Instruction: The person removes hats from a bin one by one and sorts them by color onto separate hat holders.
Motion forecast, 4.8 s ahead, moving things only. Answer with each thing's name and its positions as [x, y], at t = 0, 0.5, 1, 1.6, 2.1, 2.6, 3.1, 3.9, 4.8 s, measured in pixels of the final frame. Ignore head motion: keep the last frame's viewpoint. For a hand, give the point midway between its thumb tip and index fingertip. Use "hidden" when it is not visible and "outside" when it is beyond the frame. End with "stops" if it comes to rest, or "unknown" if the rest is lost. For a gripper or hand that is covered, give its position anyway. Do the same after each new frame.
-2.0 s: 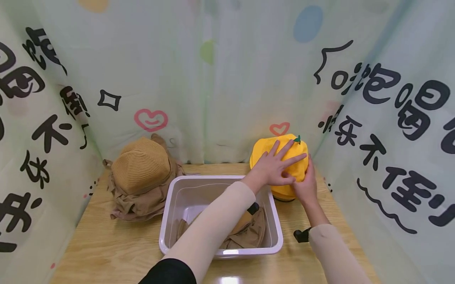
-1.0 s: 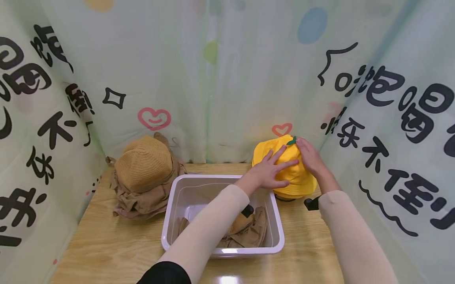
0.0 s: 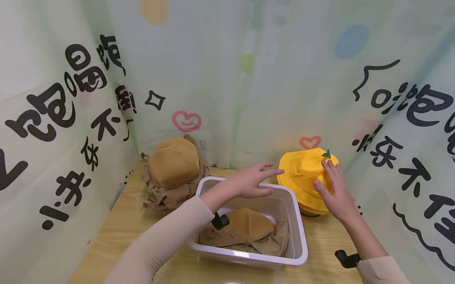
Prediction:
left hand: [284, 181] [263, 187] [256, 194] [257, 201] [255, 207] [253, 211] [255, 217] [257, 217] [264, 207]
right hand: [322, 171] [301, 198] [286, 220] [282, 228] stops

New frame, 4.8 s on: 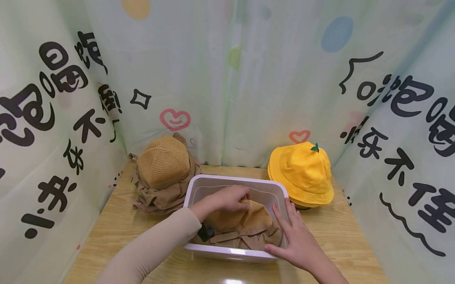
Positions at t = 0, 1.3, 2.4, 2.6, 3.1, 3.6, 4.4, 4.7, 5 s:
tan woven hat with brown cloth brim: [240, 222] [255, 192] [213, 160] [198, 154] [171, 137] [157, 147] [159, 153] stops
left hand: [255, 203] [253, 168] [205, 119] [192, 109] [161, 93] [149, 106] [152, 113] [154, 116] [155, 117]
right hand: [274, 223] [277, 222] [274, 222] [273, 221] [273, 221] [273, 220] [203, 141] [180, 122] [175, 122]

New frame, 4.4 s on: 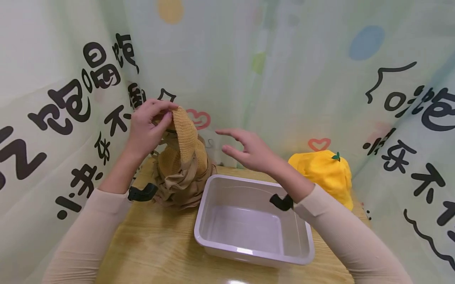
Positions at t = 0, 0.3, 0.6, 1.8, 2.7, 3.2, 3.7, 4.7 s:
left hand: [180, 112] [182, 114] [183, 115] [197, 127] [178, 121] [172, 122] [173, 127] [174, 134]
right hand: [225, 141] [204, 122] [199, 122] [204, 123] [213, 118] [213, 123] [212, 130] [209, 136]

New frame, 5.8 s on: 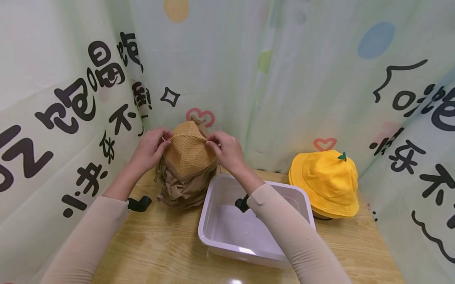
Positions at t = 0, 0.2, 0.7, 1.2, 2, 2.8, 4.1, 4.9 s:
left hand: [179, 139] [180, 141] [201, 139] [206, 144] [203, 146] [201, 150] [203, 149] [202, 155]
right hand: [213, 142] [214, 143] [207, 136] [202, 139] [199, 144] [197, 148] [201, 142] [198, 150]

